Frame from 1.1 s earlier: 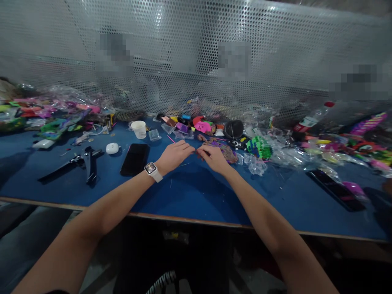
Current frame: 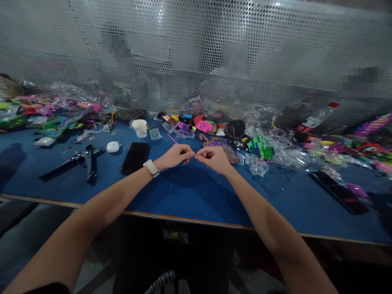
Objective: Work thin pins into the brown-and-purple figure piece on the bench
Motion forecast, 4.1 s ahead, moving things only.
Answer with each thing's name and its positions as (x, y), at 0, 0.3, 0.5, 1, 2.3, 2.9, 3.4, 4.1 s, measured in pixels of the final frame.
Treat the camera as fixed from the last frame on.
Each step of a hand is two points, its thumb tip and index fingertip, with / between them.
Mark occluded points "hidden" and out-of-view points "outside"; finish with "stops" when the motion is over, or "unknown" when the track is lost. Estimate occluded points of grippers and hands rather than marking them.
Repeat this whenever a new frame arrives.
left hand: (199, 155)/(190, 159) (200, 155)/(190, 161) (199, 154)/(189, 160) (197, 150)/(191, 156) (198, 152)/(191, 159) (199, 152)/(192, 158) (196, 153)/(194, 152) (198, 152)/(190, 159)

